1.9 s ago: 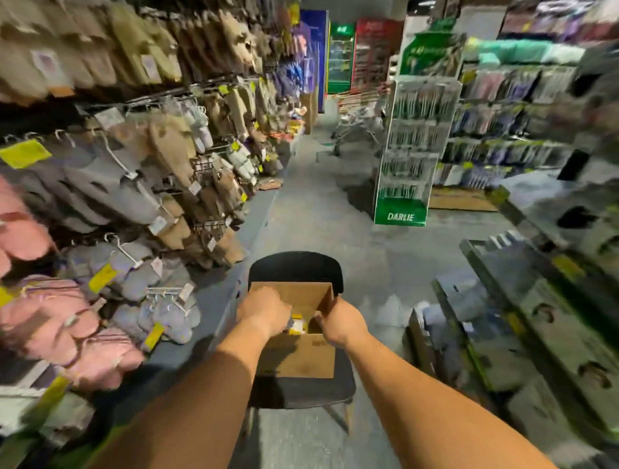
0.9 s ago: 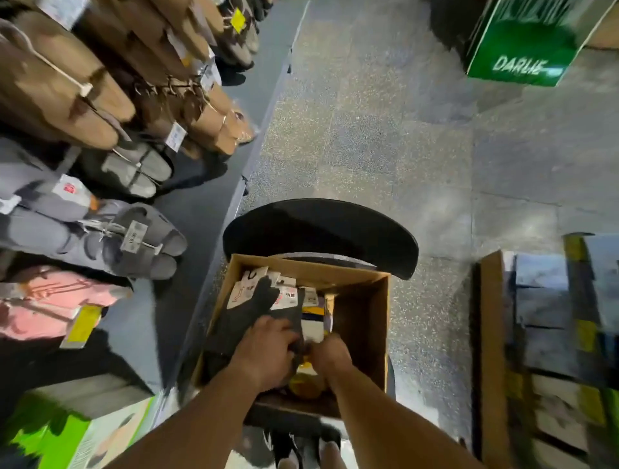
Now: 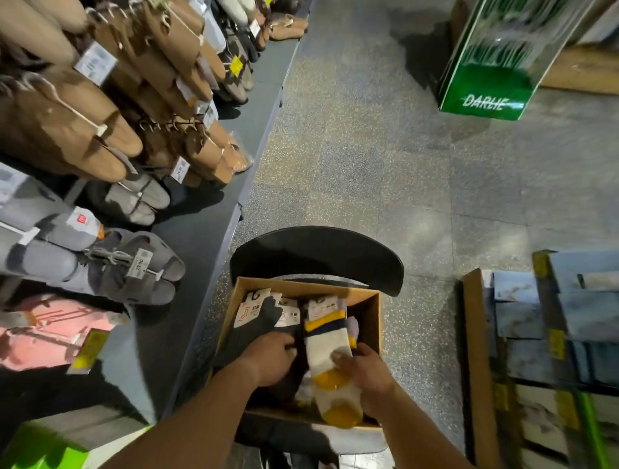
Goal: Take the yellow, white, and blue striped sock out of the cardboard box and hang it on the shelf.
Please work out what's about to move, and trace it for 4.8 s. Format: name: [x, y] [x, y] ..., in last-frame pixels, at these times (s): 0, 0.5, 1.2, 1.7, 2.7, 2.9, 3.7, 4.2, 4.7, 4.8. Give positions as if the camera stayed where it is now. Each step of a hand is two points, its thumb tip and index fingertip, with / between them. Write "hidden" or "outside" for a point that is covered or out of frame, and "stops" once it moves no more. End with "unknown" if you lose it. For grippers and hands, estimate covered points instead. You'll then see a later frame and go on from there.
white socks with yellow and blue stripes: [331, 360] [100, 384] hidden hidden hidden hidden hidden hidden hidden hidden
stack of dark gray socks: [253, 334] [242, 380] stops
left hand: [297, 347]/[298, 344] [85, 302]/[130, 294] unknown
right hand: [332, 359]/[337, 351] [71, 323]/[130, 298] unknown

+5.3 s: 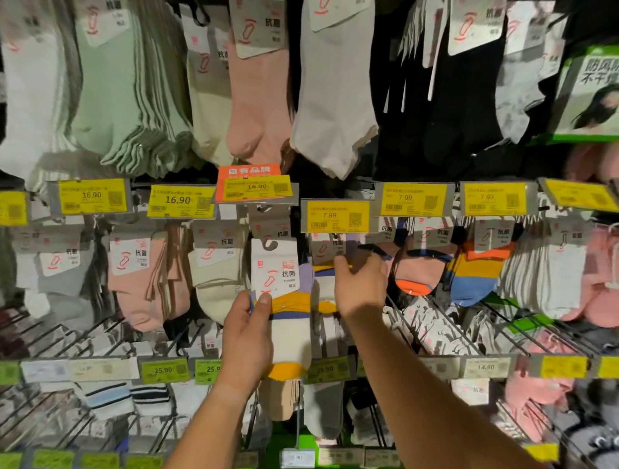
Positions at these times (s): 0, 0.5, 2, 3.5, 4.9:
white socks with yellow and blue stripes: [330, 274] [331, 244] hidden hidden hidden
white socks with yellow and blue stripes: [284, 311] [326, 323] [325, 282] hidden hidden
left hand: [264, 296]/[277, 294] [318, 307]/[311, 307] [428, 358]/[425, 368] outside outside
right hand: [341, 256]/[352, 261] [343, 309]/[339, 323] [447, 359]/[462, 371] outside outside

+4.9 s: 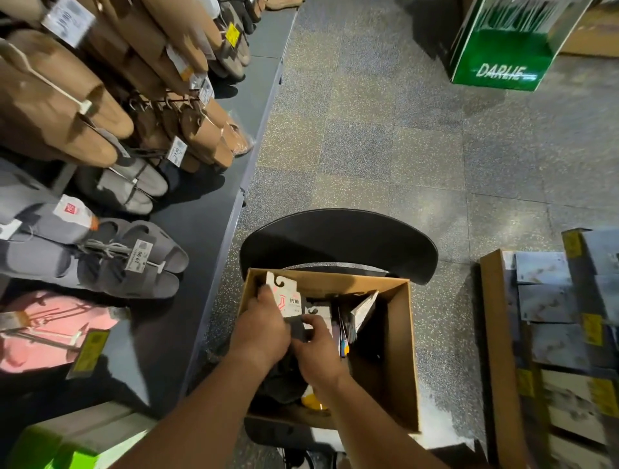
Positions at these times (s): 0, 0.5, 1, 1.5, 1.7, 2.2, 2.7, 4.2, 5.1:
white socks with yellow and blue stripes: [319, 358] [319, 358] [319, 358] [319, 358] [319, 358] [324, 359] [337, 348] [323, 343] [324, 349]
stack of dark gray socks: [280, 343] [278, 349] [276, 350] [261, 362] [270, 354] [275, 351] [261, 327] [255, 332] [252, 332]
dark gray sock pair with white label: [360, 324] [358, 320] [328, 331] [270, 343] [270, 345] [272, 343] [262, 323] [256, 326] [253, 325]
left hand: [286, 320]/[270, 288] [278, 324]/[289, 310] [282, 340]/[286, 333] [256, 309]/[270, 309] [285, 333]/[290, 325] [289, 333]/[288, 325] [330, 326]/[332, 315] [306, 359]/[306, 341] [308, 361]/[309, 340]
right hand: [284, 340]/[293, 321] [338, 307]/[371, 322] [344, 305]/[344, 290] [276, 297]/[285, 286] [316, 307]/[313, 306] [336, 350]/[342, 350] [336, 351]/[336, 352] [314, 342]/[327, 336] [314, 350]/[321, 334]

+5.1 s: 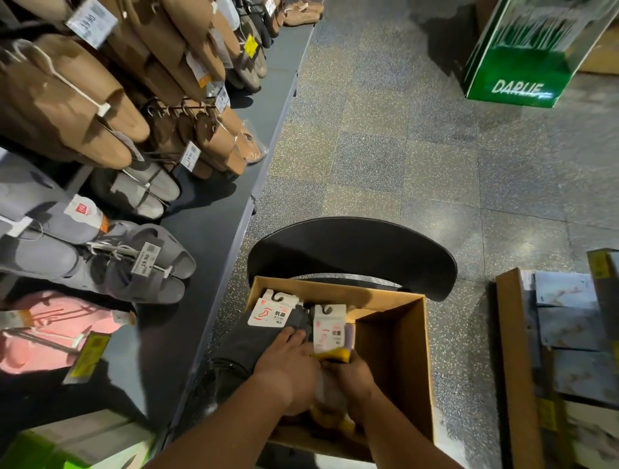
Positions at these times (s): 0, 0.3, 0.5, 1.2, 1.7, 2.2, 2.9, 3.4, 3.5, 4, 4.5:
white socks with yellow and blue stripes: [332, 366] [332, 368] [327, 361] [353, 381] hidden hidden hidden hidden hidden hidden hidden
stack of dark gray socks: [256, 343] [257, 343] [254, 344] [242, 352] hidden hidden hidden hidden hidden hidden hidden
left hand: [314, 378]/[316, 355] [313, 373]/[311, 352] [313, 377]/[312, 356] [350, 312]/[326, 306] unknown
right hand: [321, 367]/[328, 349] [321, 381]/[326, 369] [323, 369]/[330, 365] [345, 341]/[347, 303] unknown

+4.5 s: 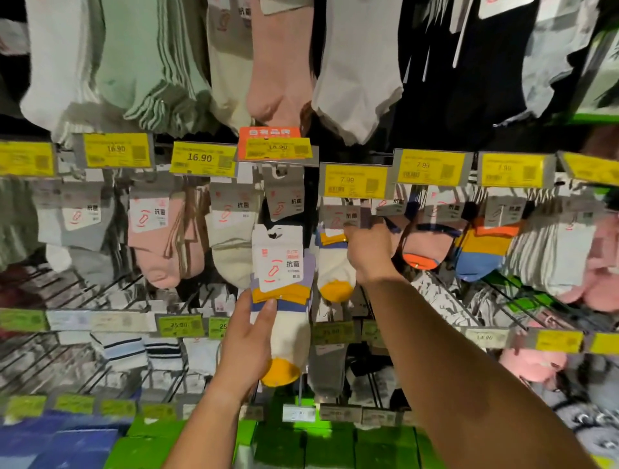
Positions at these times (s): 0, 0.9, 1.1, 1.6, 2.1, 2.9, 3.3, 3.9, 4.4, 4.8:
white socks with yellow and blue stripes: [338, 253] [339, 213] [339, 213] hidden hidden hidden hidden hidden hidden hidden
white socks with yellow and blue stripes: [281, 308] [314, 303] [319, 300] [344, 281] [342, 269] [344, 217] hidden hidden hidden hidden
white socks with yellow and blue stripes: hidden [279, 278] [281, 276] [294, 297] [289, 295] [324, 287] [350, 268] [338, 252] [344, 207] hidden
white socks with yellow and blue stripes: hidden hidden hidden hidden hidden [292, 303] [295, 303] [288, 306] [343, 283] [344, 272]
left hand: [272, 298]/[273, 280] [288, 289]/[286, 273] [290, 291]/[288, 275] [287, 294]/[284, 273] [284, 294]/[279, 274] [303, 289]/[297, 273] [281, 282]/[284, 270] [272, 284]/[276, 270] [333, 265]/[339, 250] [336, 241]/[343, 235]
right hand: [349, 226]/[355, 227] [324, 286]/[327, 285] [325, 276]/[328, 277] [354, 262]/[350, 262] [357, 243]/[355, 245] [320, 278]/[324, 274] [354, 256]/[352, 251] [346, 230]/[359, 235] [359, 262]/[355, 273] [363, 242]/[355, 245]

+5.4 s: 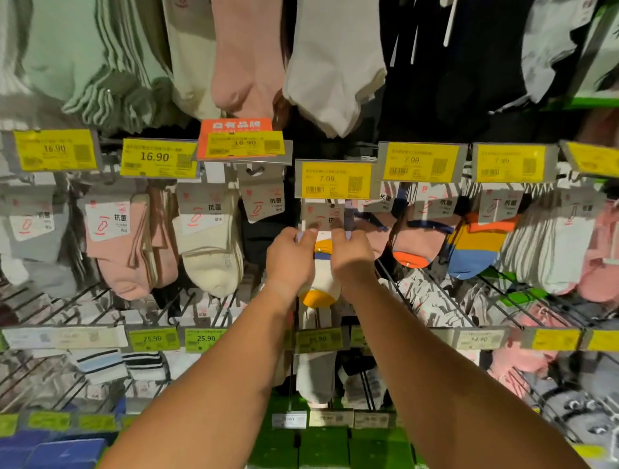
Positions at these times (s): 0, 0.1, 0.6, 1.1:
left hand: [310, 224]/[305, 245] [313, 231]/[306, 251] [309, 304]/[291, 307] outside
right hand: [330, 229]/[341, 233] [325, 237]/[339, 241] [381, 304]/[397, 318] outside

